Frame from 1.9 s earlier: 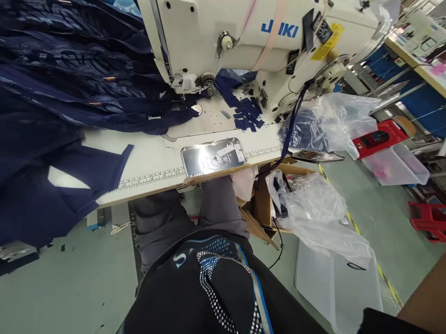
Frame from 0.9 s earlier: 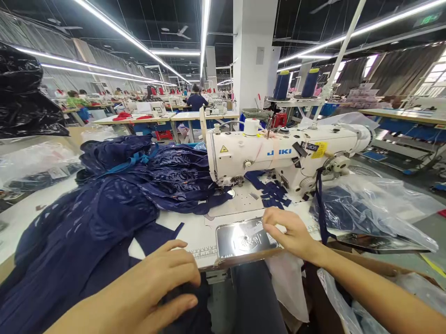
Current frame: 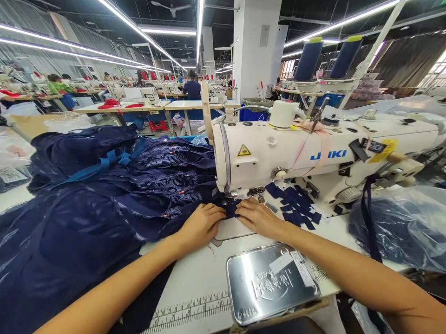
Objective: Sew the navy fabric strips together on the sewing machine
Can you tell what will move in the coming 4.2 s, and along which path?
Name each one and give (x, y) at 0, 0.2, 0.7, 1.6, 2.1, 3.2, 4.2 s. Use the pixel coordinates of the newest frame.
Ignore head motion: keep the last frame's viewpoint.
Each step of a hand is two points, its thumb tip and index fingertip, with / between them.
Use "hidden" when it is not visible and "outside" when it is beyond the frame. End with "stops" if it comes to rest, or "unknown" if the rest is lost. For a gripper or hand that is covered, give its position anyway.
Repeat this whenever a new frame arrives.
navy garment band: (223, 206) (224, 205) (226, 206) (224, 205) (224, 207) (224, 203) (209, 190)
left hand: (217, 223)/(228, 219) (219, 221)/(229, 216) (224, 221)/(233, 216) (218, 218)/(232, 217) (218, 221)/(234, 218) (217, 222)/(230, 217) (221, 211)/(226, 205)
right hand: (238, 216)/(236, 217) (237, 216)/(233, 217) (240, 217)/(233, 219) (239, 218)/(232, 220) (239, 220)/(233, 220) (239, 219)/(235, 219) (239, 194)/(233, 197)

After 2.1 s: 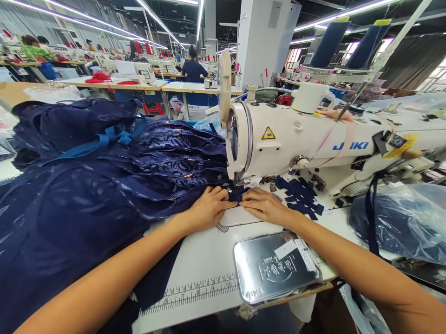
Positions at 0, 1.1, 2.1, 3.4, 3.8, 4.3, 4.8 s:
bundle of navy garments with blue tie: (94, 181) (94, 181) (94, 181) (94, 181) (94, 181) (94, 181) (99, 208)
navy garment band: (230, 194) (231, 190) (215, 177) (212, 170) (210, 170) (211, 199) (211, 199)
left hand: (223, 207)/(239, 206) (222, 209)/(236, 204) (227, 198)/(231, 193) (223, 187)/(227, 187) (225, 185)/(228, 185) (144, 250)/(165, 231) outside/(8, 220)
right hand: (246, 208)/(239, 208) (245, 206)/(240, 206) (244, 182)/(237, 185) (248, 194)/(243, 194) (246, 193)/(243, 194) unknown

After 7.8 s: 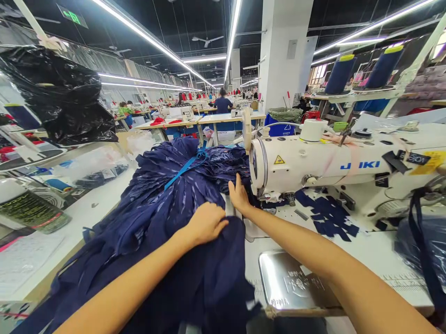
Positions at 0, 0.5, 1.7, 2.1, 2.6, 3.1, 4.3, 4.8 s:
bundle of navy garments with blue tie: (178, 209) (174, 195) (181, 190) stops
navy garment band: hidden hidden (275, 239) (270, 231) (274, 228) (269, 213) (262, 220) (264, 218)
small navy fabric tab: hidden hidden (287, 195) (284, 206) (281, 209) (276, 206) (272, 207) (268, 210)
left hand: (226, 224)/(220, 224) (227, 216)/(220, 214) (254, 242)/(272, 239) (273, 231)/(256, 237) (277, 232)/(254, 239) (265, 221)/(266, 226) (264, 230)/(271, 226) (264, 229)/(270, 228)
right hand: (231, 182)/(238, 174) (226, 172)/(227, 169) (285, 198)/(287, 199) (287, 203)/(285, 207) (281, 213)/(281, 209) (284, 215)/(282, 217) (283, 212)/(282, 215) (273, 213)/(274, 216)

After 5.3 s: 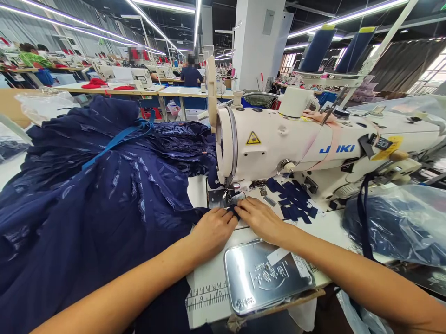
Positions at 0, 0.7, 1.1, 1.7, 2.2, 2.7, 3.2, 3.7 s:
navy garment band: (230, 212) (229, 204) (228, 201) (227, 197) (223, 198) stops
left hand: (228, 226)/(232, 223) (230, 218)/(231, 220) (229, 215)/(231, 216) (228, 214)/(234, 211) (223, 213)/(230, 206) (220, 217)/(230, 206) (219, 216)/(232, 208) (217, 215)/(229, 208)
right hand: (241, 214)/(236, 213) (248, 203)/(232, 202) (247, 203)/(232, 199) (244, 201)/(233, 196) (240, 207)/(231, 207) (241, 211)/(233, 209) stops

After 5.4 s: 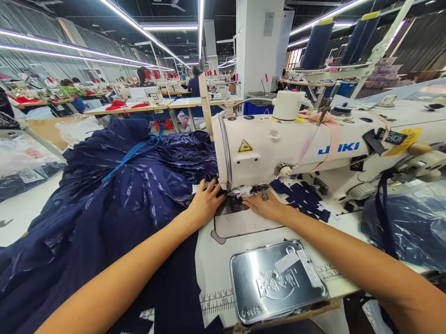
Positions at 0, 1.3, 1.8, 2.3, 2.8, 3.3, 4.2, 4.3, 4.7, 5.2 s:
navy garment band: hidden (219, 313) (219, 313) (230, 245) (237, 208) (235, 217) (234, 219) (234, 219) (233, 219) (235, 211)
small navy fabric tab: hidden hidden hidden (287, 178) (258, 198) (245, 204) (238, 207) (237, 207) (237, 209) (236, 202)
right hand: (242, 199)/(239, 201) (245, 202)/(243, 203) (279, 197)/(277, 196) (290, 184)/(286, 186) (256, 207)/(258, 204) (250, 208)/(250, 212) (244, 214)/(239, 216) (245, 217)/(239, 218) (246, 220)/(240, 217) (253, 211)/(238, 207)

